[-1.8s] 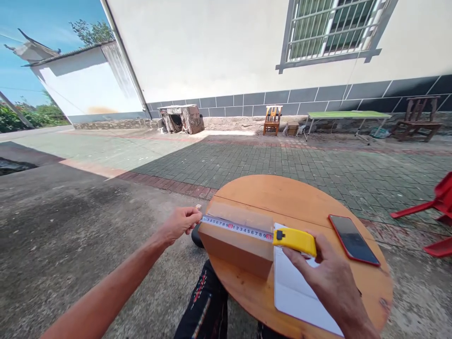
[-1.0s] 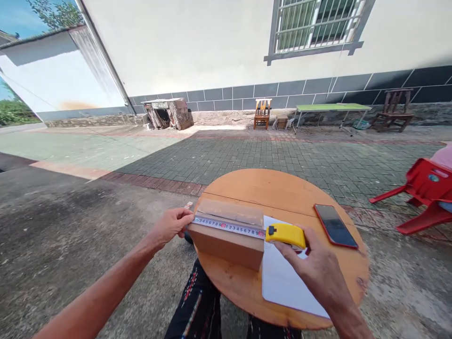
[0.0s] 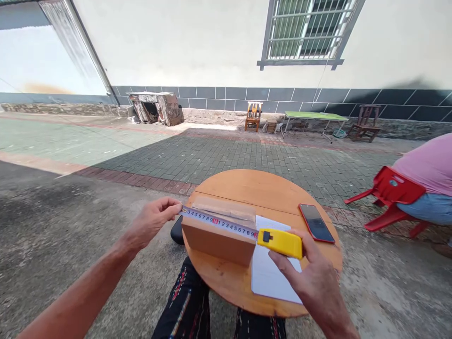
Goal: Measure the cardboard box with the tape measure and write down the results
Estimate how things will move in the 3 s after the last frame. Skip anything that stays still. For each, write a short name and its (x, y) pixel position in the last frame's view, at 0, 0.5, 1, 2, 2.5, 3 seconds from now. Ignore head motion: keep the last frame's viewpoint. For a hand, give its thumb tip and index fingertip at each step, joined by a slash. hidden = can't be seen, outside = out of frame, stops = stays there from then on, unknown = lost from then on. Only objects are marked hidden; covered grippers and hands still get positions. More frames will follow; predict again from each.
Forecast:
yellow tape measure: (280, 243) (231, 284) (223, 253) (205, 272) (206, 273) (213, 294)
left hand: (185, 206)/(183, 211) (214, 208)/(215, 213) (231, 198)/(227, 200) (231, 203)/(224, 207) (231, 201)/(226, 205) (216, 203)/(220, 207)
right hand: (272, 248)/(283, 237) (224, 294)/(238, 255) (206, 253)/(225, 231) (184, 275)/(209, 243) (185, 276)/(210, 244) (213, 309)/(228, 267)

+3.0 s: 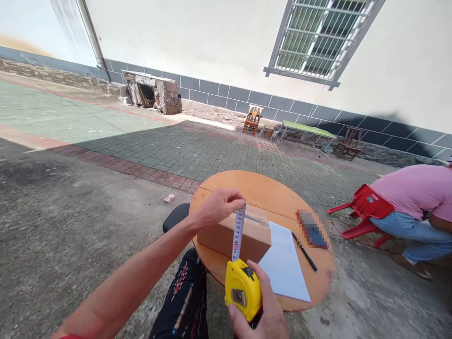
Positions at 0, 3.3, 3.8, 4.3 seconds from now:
brown cardboard box: (234, 235) (239, 215) (236, 205) (239, 204)
left hand: (244, 204)/(244, 207) (243, 208)/(243, 202) (237, 186)/(237, 186) (234, 198)/(235, 205)

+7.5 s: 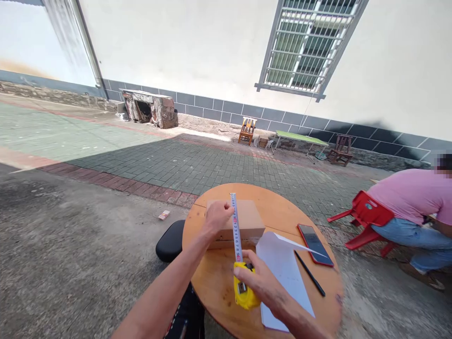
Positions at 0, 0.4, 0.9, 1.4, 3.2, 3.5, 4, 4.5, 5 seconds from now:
yellow tape measure: (245, 285) (247, 293) (235, 298) (220, 276) (218, 270) stops
white paper notepad: (285, 280) (285, 280) (285, 280) (285, 280) (286, 284) (295, 282) (289, 283) stops
left hand: (233, 208)/(230, 213) (234, 263)/(233, 272) (216, 289)/(220, 288) (212, 291)/(211, 277) (281, 320)/(277, 302) (279, 321)/(279, 302) (275, 315)/(279, 305) (269, 301)/(272, 296) (237, 236)/(242, 219)
right hand: (236, 270)/(235, 258) (238, 302)/(240, 267) (228, 311)/(233, 272) (216, 285)/(222, 254) unknown

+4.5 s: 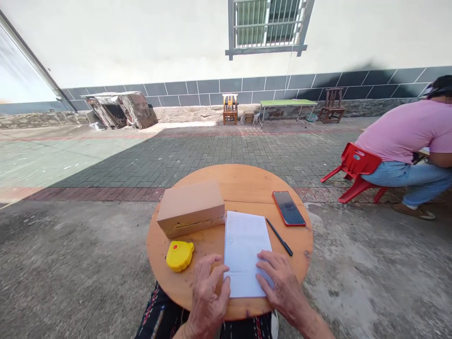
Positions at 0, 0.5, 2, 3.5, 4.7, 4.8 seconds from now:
brown cardboard box: (191, 208) (194, 203) (190, 199) stops
black pen: (279, 236) (279, 236) (284, 240) (265, 231) stops
left hand: (223, 275)/(227, 269) (195, 219)/(198, 201) (246, 273)/(252, 262) (247, 257)/(251, 251) (247, 257)/(250, 247) (248, 257)/(250, 247)
right hand: (262, 273)/(256, 268) (263, 273)/(257, 268) (287, 238)/(278, 232) (252, 227)/(251, 232) stops

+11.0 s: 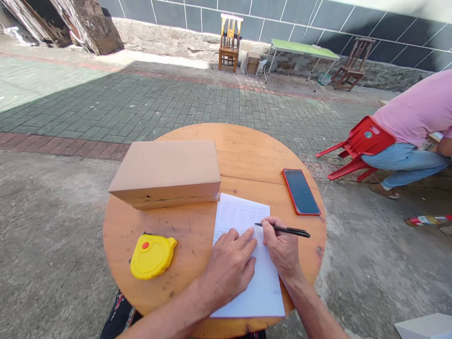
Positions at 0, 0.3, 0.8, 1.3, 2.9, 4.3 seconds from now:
black pen: (283, 230) (291, 230) (276, 222) (272, 220) (272, 226) (281, 238)
left hand: (251, 259)/(256, 248) (251, 258)/(257, 247) (251, 258)/(257, 249) (252, 270)/(257, 257) (234, 296)/(229, 269) (228, 301)/(229, 274)
right hand: (266, 221)/(262, 225) (271, 220)/(267, 225) (274, 218)/(272, 201) (274, 223)/(262, 209) (273, 249)/(272, 234) (279, 252)/(274, 237)

